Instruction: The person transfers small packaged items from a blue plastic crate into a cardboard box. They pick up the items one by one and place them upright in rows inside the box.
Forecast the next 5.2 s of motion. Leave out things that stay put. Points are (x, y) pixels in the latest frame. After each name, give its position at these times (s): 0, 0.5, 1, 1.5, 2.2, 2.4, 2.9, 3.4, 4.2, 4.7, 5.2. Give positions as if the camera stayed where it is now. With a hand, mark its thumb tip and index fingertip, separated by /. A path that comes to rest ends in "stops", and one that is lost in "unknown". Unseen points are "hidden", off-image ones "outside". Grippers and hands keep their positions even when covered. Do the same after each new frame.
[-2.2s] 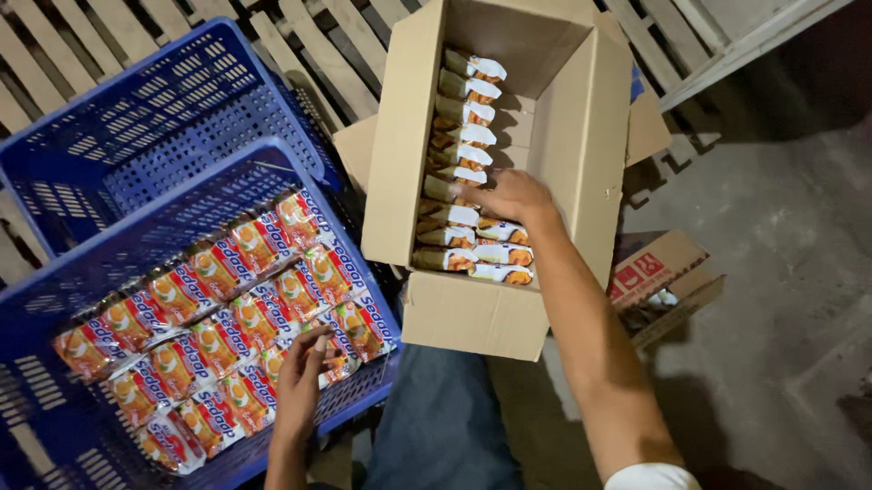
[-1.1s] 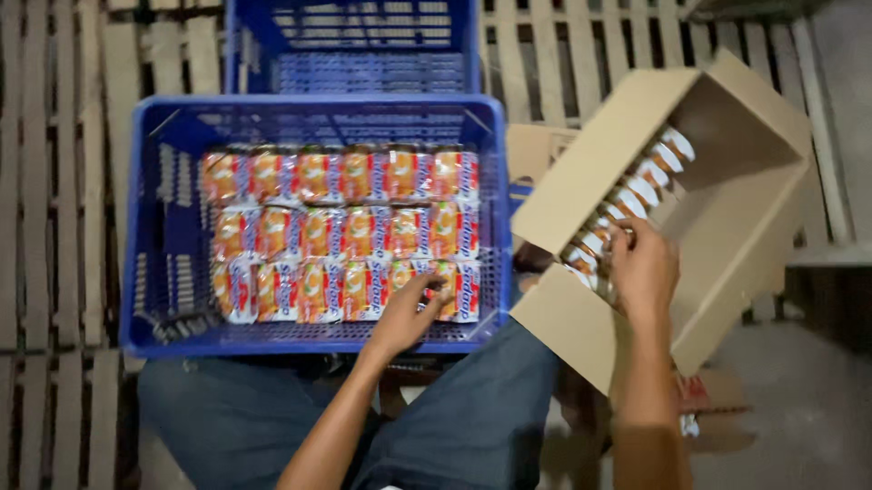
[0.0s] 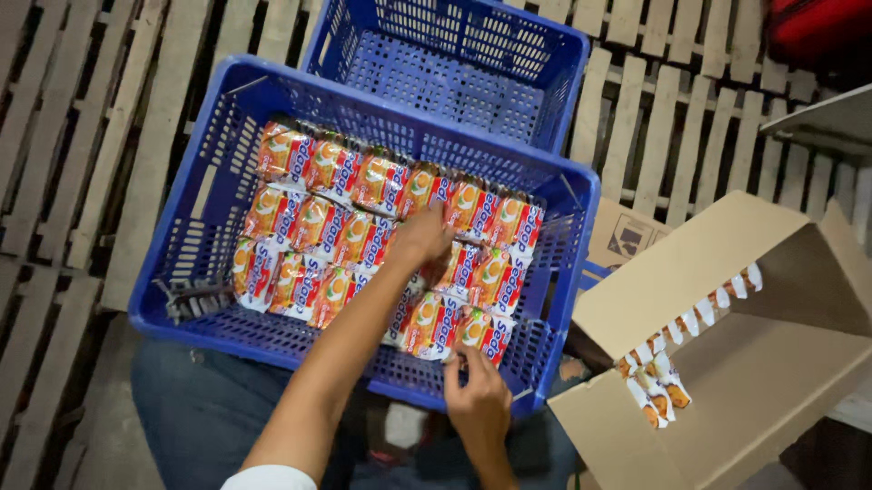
orange Sedaap noodle packet: (471, 210) (473, 210) (462, 231) (453, 305) (672, 394) (764, 394) (674, 341) (659, 362) (655, 366) (653, 370) hidden
left hand: (454, 228)/(443, 220) (483, 184)/(446, 173) (459, 221)/(450, 212) (442, 283)/(431, 264) (518, 388)/(525, 357) (515, 392)/(512, 356) (510, 392)/(507, 358) (499, 403)/(507, 373) (501, 403)/(510, 379) (499, 401)/(507, 377) (494, 399)/(495, 367)
right hand: (454, 360)/(456, 351) (459, 363)/(459, 358) (462, 361)/(463, 361) (430, 378)/(494, 345) (722, 435)/(704, 409) (770, 409)/(780, 408) (665, 324)/(672, 339) (651, 333)/(664, 347) (654, 334)/(669, 341) (632, 353)/(666, 339) (654, 367)/(666, 351)

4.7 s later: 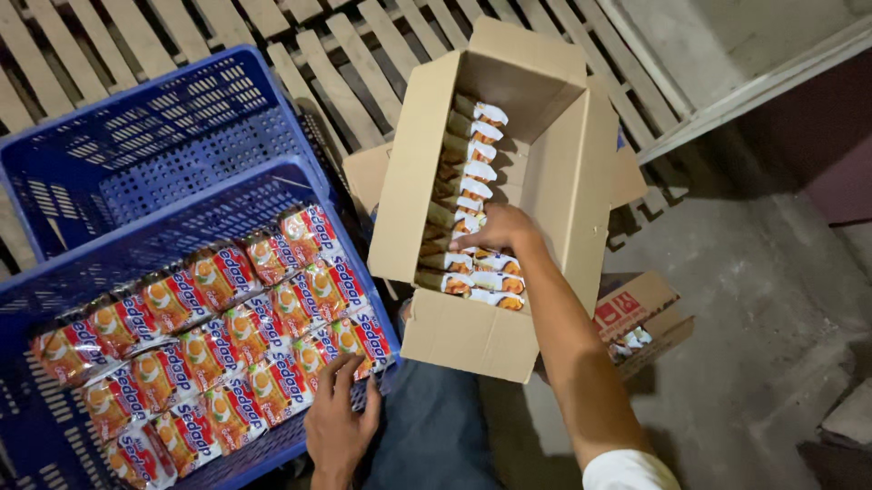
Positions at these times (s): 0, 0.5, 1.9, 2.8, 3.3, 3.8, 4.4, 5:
orange Sedaap noodle packet: (309, 231) (309, 231) (290, 246) (386, 316) (504, 201) (513, 190) (503, 197) (497, 219)
left hand: (370, 379)/(362, 356) (377, 378)/(365, 352) (284, 236)/(264, 230) (329, 306)/(364, 302) (374, 347)/(383, 336) (376, 353)/(382, 343) (368, 352)/(376, 341) (365, 349)/(374, 341)
right hand: (451, 249)/(486, 210) (468, 245)/(476, 223) (470, 290)/(441, 265) (388, 341)/(388, 297) (505, 205)/(514, 184) (487, 186)/(502, 180) (489, 184)/(502, 192) (457, 200)/(493, 211)

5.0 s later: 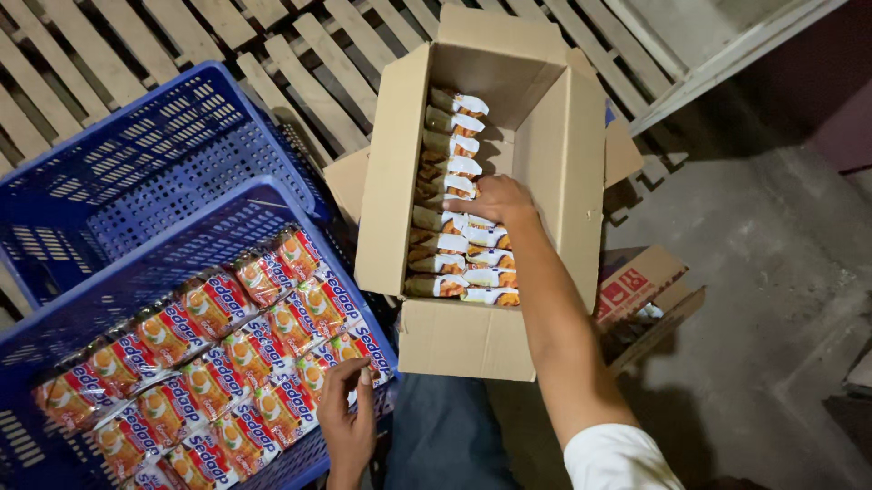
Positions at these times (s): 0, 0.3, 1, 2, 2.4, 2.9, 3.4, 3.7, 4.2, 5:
orange Sedaap noodle packet: (327, 302) (327, 302) (327, 302) (327, 302) (327, 303) (263, 331) (425, 344) (495, 234) (525, 132) (494, 186)
left hand: (361, 373)/(369, 363) (362, 373)/(369, 362) (365, 375)/(371, 364) (344, 296)/(313, 265) (348, 307)/(324, 277) (251, 301)/(254, 276) (392, 326)/(408, 273) (442, 334)/(419, 264) (454, 341)/(450, 291) (446, 329)/(451, 294)
right hand: (442, 203)/(483, 209) (443, 201)/(479, 195) (446, 194)/(473, 192) (457, 239)/(463, 229) (462, 236)/(466, 233) (428, 273)/(426, 237) (442, 358)/(430, 297) (521, 228)/(508, 222) (486, 131)/(518, 122) (466, 152)/(489, 166)

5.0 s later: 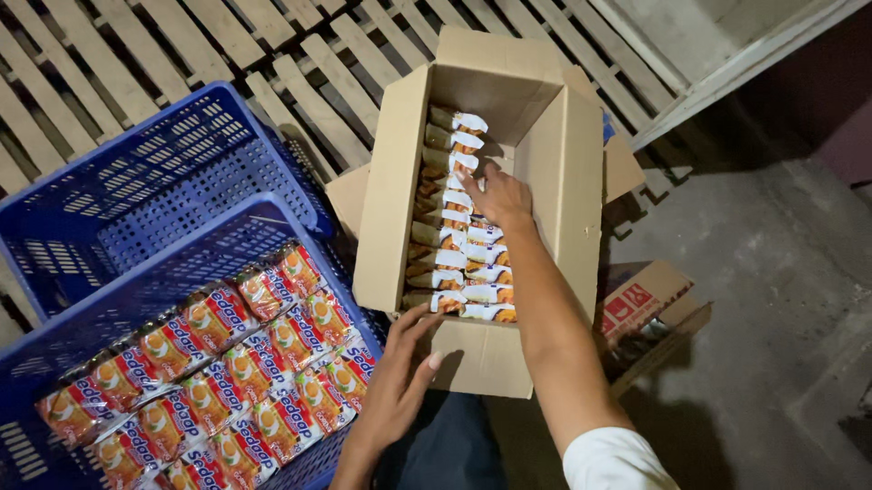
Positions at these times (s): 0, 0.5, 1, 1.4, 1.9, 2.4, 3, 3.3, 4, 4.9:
orange Sedaap noodle packet: (352, 373) (352, 373) (352, 373) (352, 373) (352, 373) (352, 373) (356, 372) (335, 381) (331, 372) (515, 173)
left hand: (436, 353)/(443, 316) (440, 354)/(446, 319) (440, 354)/(447, 324) (439, 354)/(447, 322) (406, 383)/(412, 348) (305, 379)/(301, 358) (364, 375)/(343, 354) (336, 364)/(326, 363) (322, 343)/(310, 318) (434, 351)/(426, 305)
right hand: (462, 171)/(486, 184) (451, 174)/(482, 201) (449, 174)/(477, 171) (444, 182)/(472, 182) (439, 266)/(446, 268) (445, 265)/(451, 261) (446, 255)/(452, 259) (450, 255)/(453, 257) (400, 425)/(369, 314) (492, 169)/(512, 160)

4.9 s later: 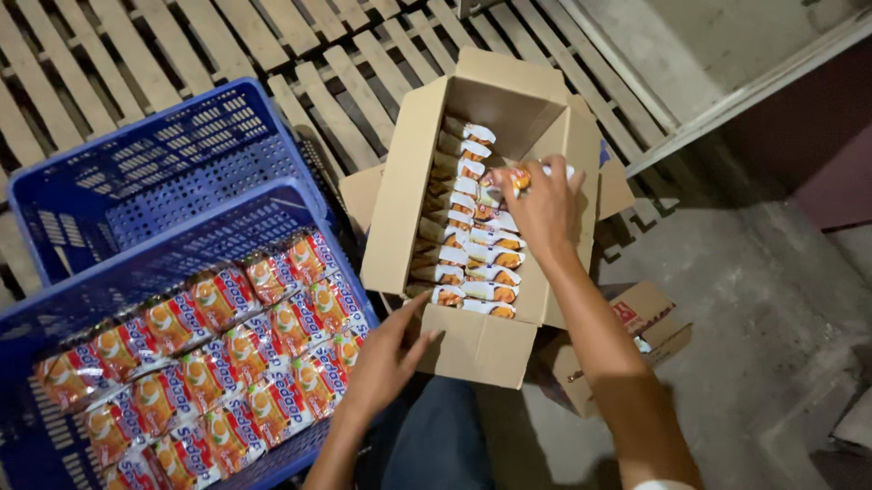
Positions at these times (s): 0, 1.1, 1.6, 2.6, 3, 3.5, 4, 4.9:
orange Sedaap noodle packet: (520, 178) (498, 186) (494, 197) (493, 198) (501, 198) (500, 197) (486, 190) (486, 190)
left hand: (435, 332)/(431, 291) (429, 329)/(423, 288) (428, 332)/(420, 290) (427, 332)/(421, 291) (427, 337)/(420, 292) (429, 335)/(419, 291) (399, 377)/(385, 323) (241, 310)/(194, 295)
right hand: (500, 174)/(518, 170) (463, 172)/(486, 178) (455, 172)/(490, 196) (453, 166)/(491, 186) (458, 170)/(482, 177) (455, 184)/(498, 162) (422, 242)/(428, 252) (395, 270)/(406, 269)

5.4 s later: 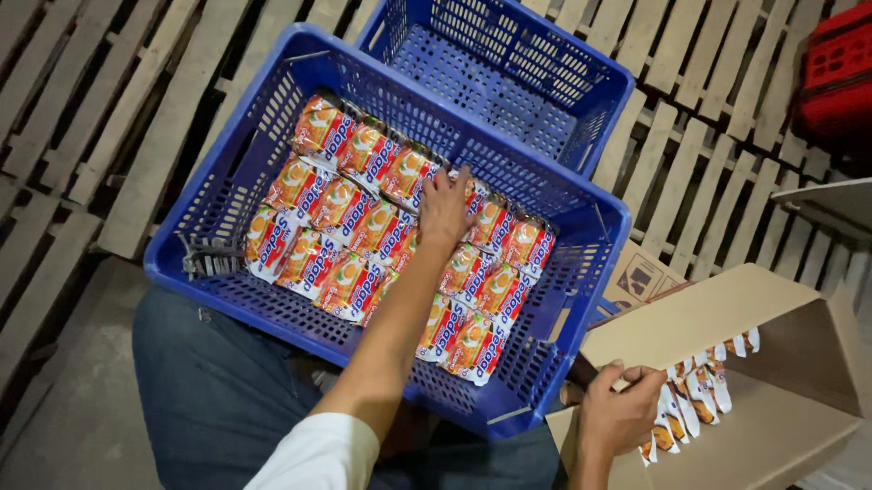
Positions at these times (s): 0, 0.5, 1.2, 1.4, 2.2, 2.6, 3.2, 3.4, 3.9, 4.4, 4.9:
orange Sedaap noodle packet: (459, 199) (452, 215) (527, 322) (586, 395) (767, 446) (792, 399) (724, 369) (711, 372) (706, 378) (702, 378) (699, 375)
left hand: (480, 217)/(463, 167) (472, 213)/(461, 186) (528, 289)/(525, 297) (591, 342)/(585, 349) (628, 482)/(665, 457) (626, 481)/(659, 452) (623, 465)/(655, 447) (616, 465)/(652, 444) (608, 466)/(639, 437) stops
right hand: (622, 367)/(630, 383) (624, 370)/(632, 384) (602, 393)/(637, 371) (541, 447)/(613, 389) (765, 437)/(773, 440) (753, 374)/(797, 387) (733, 340)/(730, 350) (729, 339)/(720, 352) (727, 335)/(713, 359) (729, 336)/(712, 359) (721, 332)/(716, 351)

